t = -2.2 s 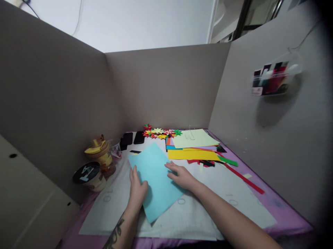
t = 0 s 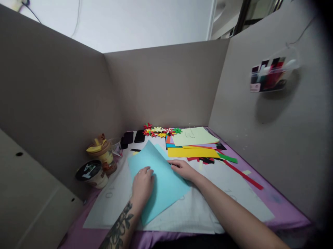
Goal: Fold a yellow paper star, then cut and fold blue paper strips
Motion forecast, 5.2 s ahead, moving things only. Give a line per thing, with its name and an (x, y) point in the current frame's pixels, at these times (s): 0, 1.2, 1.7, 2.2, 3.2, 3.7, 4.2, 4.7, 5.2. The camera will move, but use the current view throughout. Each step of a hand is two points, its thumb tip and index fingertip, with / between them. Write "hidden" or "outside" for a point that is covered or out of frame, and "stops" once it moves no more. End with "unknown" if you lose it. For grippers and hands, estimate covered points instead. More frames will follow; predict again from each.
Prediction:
single light blue paper sheet: (158, 181) (157, 176) (152, 175) (144, 171) (164, 170) (148, 167) (147, 166) (153, 167) (159, 166)
stack of light blue paper: (133, 166) (172, 182) (173, 182) (199, 130) (202, 145) stops
black and yellow utility knife: (136, 150) (136, 150) (136, 150) (136, 150) (136, 150) (151, 148) (167, 146) (182, 144) (185, 145)
left hand: (154, 176)/(155, 171) (155, 169)/(153, 172) (148, 168)/(150, 167) (139, 166)/(143, 162) (146, 163)/(139, 158) (136, 170)/(135, 167) (136, 169)/(136, 165) (140, 169)/(140, 166) (139, 164)/(132, 155)
right hand: (170, 167)/(165, 162) (168, 163)/(167, 155) (164, 164)/(163, 160) (200, 140)/(201, 136) (178, 163)/(174, 155) (163, 151)/(163, 150) (162, 148)/(161, 144) (183, 159)/(178, 147) (183, 177)/(173, 174)

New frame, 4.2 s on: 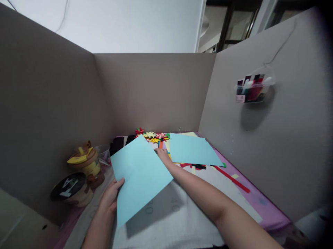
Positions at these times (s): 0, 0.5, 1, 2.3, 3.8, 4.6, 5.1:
single light blue paper sheet: (139, 176) (146, 177) (152, 176) (153, 174) (152, 166) stops
black and yellow utility knife: (163, 152) (175, 150) (178, 150) stops
left hand: (127, 180)/(127, 175) (132, 180)/(131, 176) (130, 174)/(123, 164) (150, 212)/(151, 191) (137, 181)/(134, 188) stops
right hand: (155, 155)/(154, 151) (177, 166)/(172, 154) (178, 186)/(168, 183) (183, 186)/(168, 180) (171, 169)/(175, 174) stops

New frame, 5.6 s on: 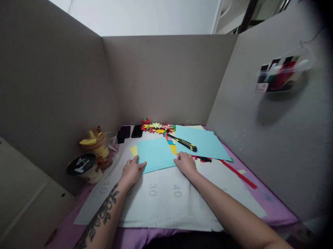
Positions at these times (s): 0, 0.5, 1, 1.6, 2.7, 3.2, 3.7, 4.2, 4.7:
left hand: (142, 168)/(145, 164) (142, 167)/(144, 163) (164, 170)/(170, 163) (146, 185)/(140, 176) (154, 172)/(162, 169) (147, 178)/(155, 168) unknown
right hand: (177, 159)/(179, 158) (140, 187)/(145, 168) (176, 174)/(176, 164) (178, 173)/(176, 164) (178, 166)/(175, 165) (156, 176)/(151, 164) (153, 177)/(147, 164) (158, 180)/(150, 169) (158, 180)/(151, 167)

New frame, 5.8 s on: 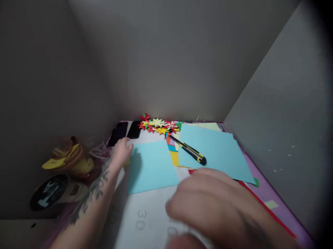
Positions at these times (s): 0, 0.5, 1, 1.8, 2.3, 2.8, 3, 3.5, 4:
black smartphone: (121, 130) (122, 127) (123, 127) (121, 137) (122, 136) (121, 135) (120, 136) (122, 143) (121, 144)
left hand: (131, 147)/(128, 143) (127, 133)/(115, 132) (122, 126)/(124, 126) (120, 143)/(117, 135) (125, 134)/(113, 129) (126, 137)/(113, 130) (126, 141)/(110, 134) (128, 150)/(111, 140) (129, 152)/(109, 141)

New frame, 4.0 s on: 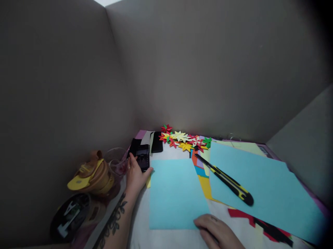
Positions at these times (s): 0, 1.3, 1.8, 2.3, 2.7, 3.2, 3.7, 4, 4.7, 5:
black smartphone: (143, 157) (142, 156) (143, 156) (142, 155) (141, 157) (140, 138) stops
left hand: (150, 167)/(131, 152) (141, 159)/(133, 145) (140, 154)/(140, 143) (144, 162)/(134, 151) (147, 167)/(132, 155) (143, 146)/(129, 136) (181, 224)/(187, 213) (177, 242)/(178, 220) outside/(156, 231) (156, 246)/(151, 238)

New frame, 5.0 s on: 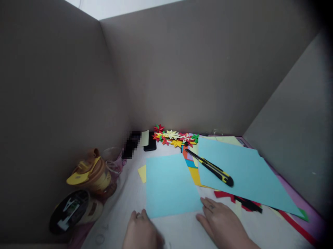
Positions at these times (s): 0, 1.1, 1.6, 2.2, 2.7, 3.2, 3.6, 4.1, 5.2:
left hand: (154, 233)/(148, 228) (145, 183)/(149, 179) (157, 203)/(158, 187) (166, 214)/(169, 196) (151, 156)/(143, 146) (158, 147)/(153, 140) (182, 206)/(178, 186) (175, 217)/(176, 193) (141, 151)/(130, 145)
right hand: (202, 212)/(201, 207) (200, 218)/(196, 210) (200, 221)/(196, 215) (196, 240)/(186, 222) (196, 231)/(181, 213) (189, 225)/(184, 213) (193, 218)/(186, 209) (194, 215)/(187, 207) (197, 216)/(189, 214)

